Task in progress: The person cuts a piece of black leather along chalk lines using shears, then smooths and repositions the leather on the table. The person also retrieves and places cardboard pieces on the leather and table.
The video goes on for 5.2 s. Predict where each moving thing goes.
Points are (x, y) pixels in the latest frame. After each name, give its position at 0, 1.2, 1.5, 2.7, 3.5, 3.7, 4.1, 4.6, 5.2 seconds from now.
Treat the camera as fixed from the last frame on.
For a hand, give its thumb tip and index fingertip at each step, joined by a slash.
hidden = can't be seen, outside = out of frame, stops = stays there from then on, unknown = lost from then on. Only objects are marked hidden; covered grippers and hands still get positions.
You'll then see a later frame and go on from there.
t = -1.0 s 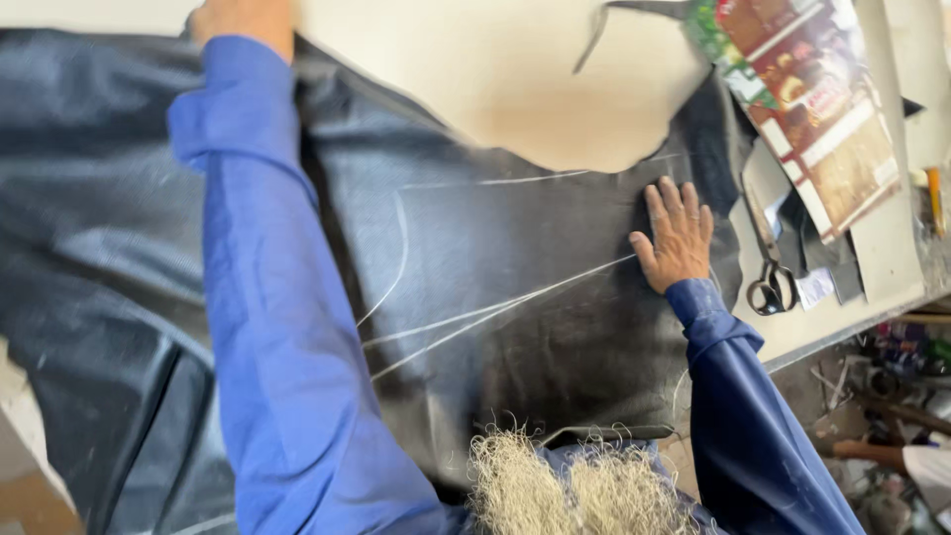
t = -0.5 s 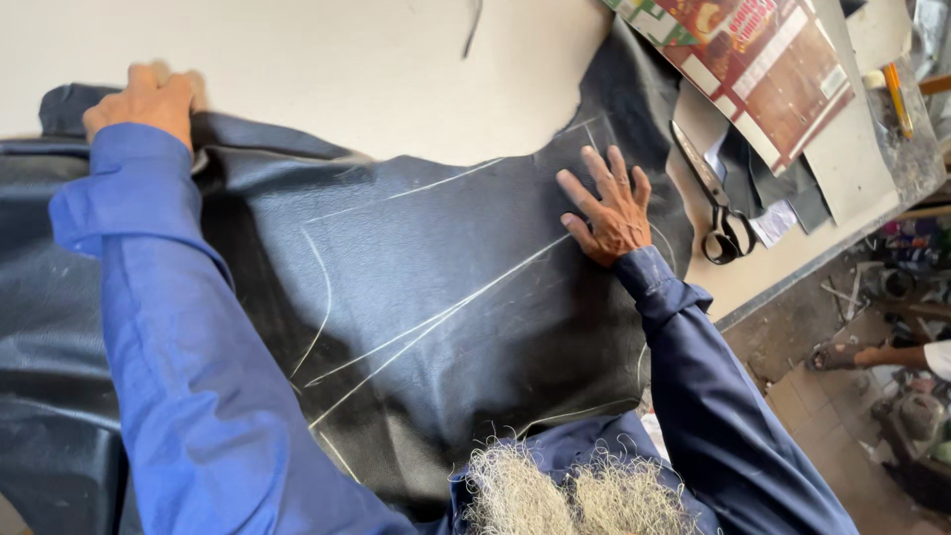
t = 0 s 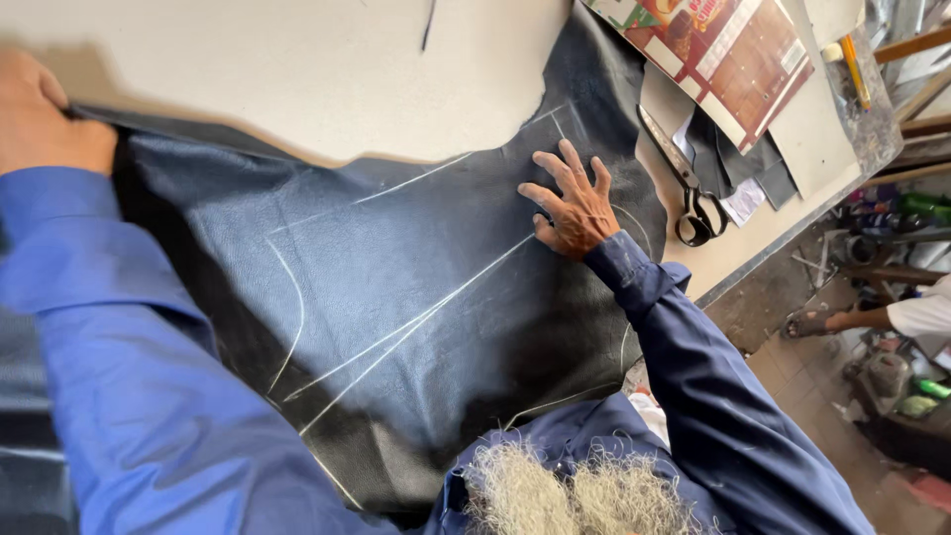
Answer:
large black leather hide with chalk lines: (305, 334) (277, 318) stops
red printed cardboard pattern piece: (716, 52) (716, 52) (716, 52) (716, 52) (716, 52) (670, 7) (643, 125) (796, 95) (463, 212)
left hand: (99, 117)/(68, 88) (492, 182)/(471, 174) (489, 200)/(459, 185) (469, 223)/(459, 203) (628, 192)/(602, 140) (444, 246)/(393, 218) (291, 378)/(218, 400) (509, 302)/(457, 259) (542, 340)/(540, 317)
right hand: (540, 223)/(521, 191) (515, 215)/(517, 163) (513, 222)/(511, 172) (586, 201)/(577, 176) (732, 104)/(734, 88) (748, 107)/(750, 91) (716, 176)/(718, 158) (789, 174)/(802, 149) (587, 182)/(582, 152)

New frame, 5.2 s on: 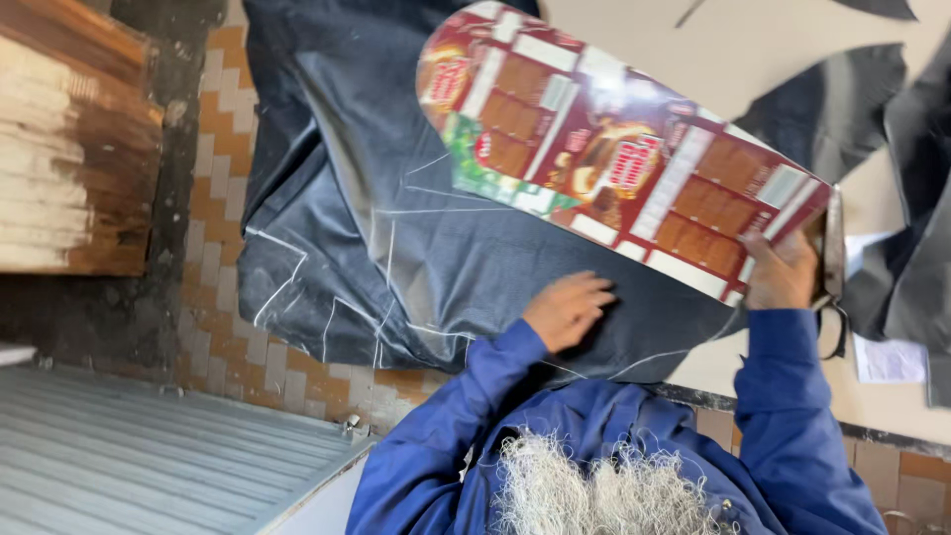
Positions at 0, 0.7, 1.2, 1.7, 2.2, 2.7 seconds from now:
large black leather hide with chalk lines: (423, 171) (479, 159) (474, 159) (468, 181) (477, 203) (475, 211)
red printed cardboard pattern piece: (617, 156) (922, 142) stops
left hand: (600, 317)/(614, 299) (291, 316)/(304, 325) (219, 339)/(238, 346) (227, 451)/(246, 476) (303, 380)/(270, 390) (460, 197)/(451, 153)
right hand: (748, 231)/(764, 203) (945, 269)/outside (763, 215)/(809, 218) (790, 210)/(816, 209) (782, 247)/(816, 221) (621, 146)/(629, 128)

